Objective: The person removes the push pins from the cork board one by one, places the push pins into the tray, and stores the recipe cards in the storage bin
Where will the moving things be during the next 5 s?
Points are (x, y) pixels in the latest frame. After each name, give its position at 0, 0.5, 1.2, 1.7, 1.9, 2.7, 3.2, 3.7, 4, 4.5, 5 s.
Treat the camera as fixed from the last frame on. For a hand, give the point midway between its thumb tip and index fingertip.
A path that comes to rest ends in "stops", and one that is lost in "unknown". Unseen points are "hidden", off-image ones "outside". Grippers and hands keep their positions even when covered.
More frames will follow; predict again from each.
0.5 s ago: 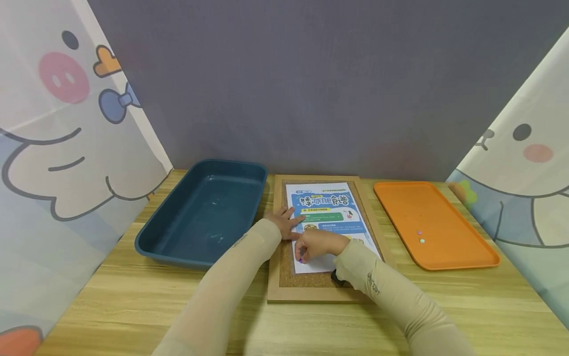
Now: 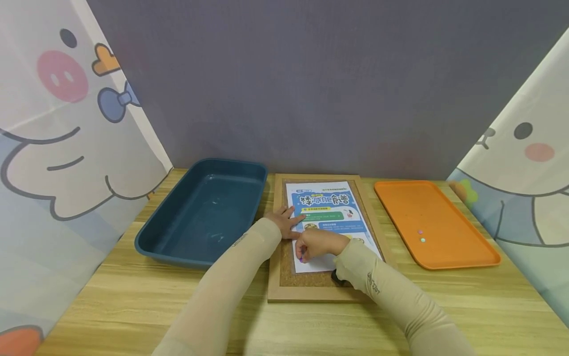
purple push pin: (300, 260) (301, 260) (301, 261) (302, 260) (301, 260) (303, 263) (305, 263) (311, 262) stops
right hand: (302, 267) (303, 266) (304, 266) (304, 266) (304, 266) (304, 269) (307, 268) (313, 267) stops

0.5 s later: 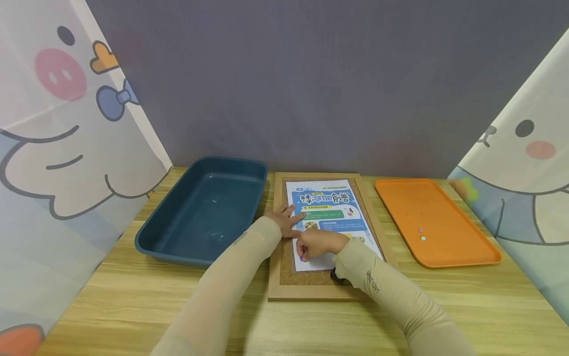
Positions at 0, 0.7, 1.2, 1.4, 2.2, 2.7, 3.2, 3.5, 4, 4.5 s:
purple push pin: (301, 259) (301, 259) (302, 259) (302, 259) (303, 262) (305, 262) (311, 261) stops
right hand: (303, 265) (304, 265) (304, 265) (304, 265) (304, 268) (308, 267) (313, 266) stops

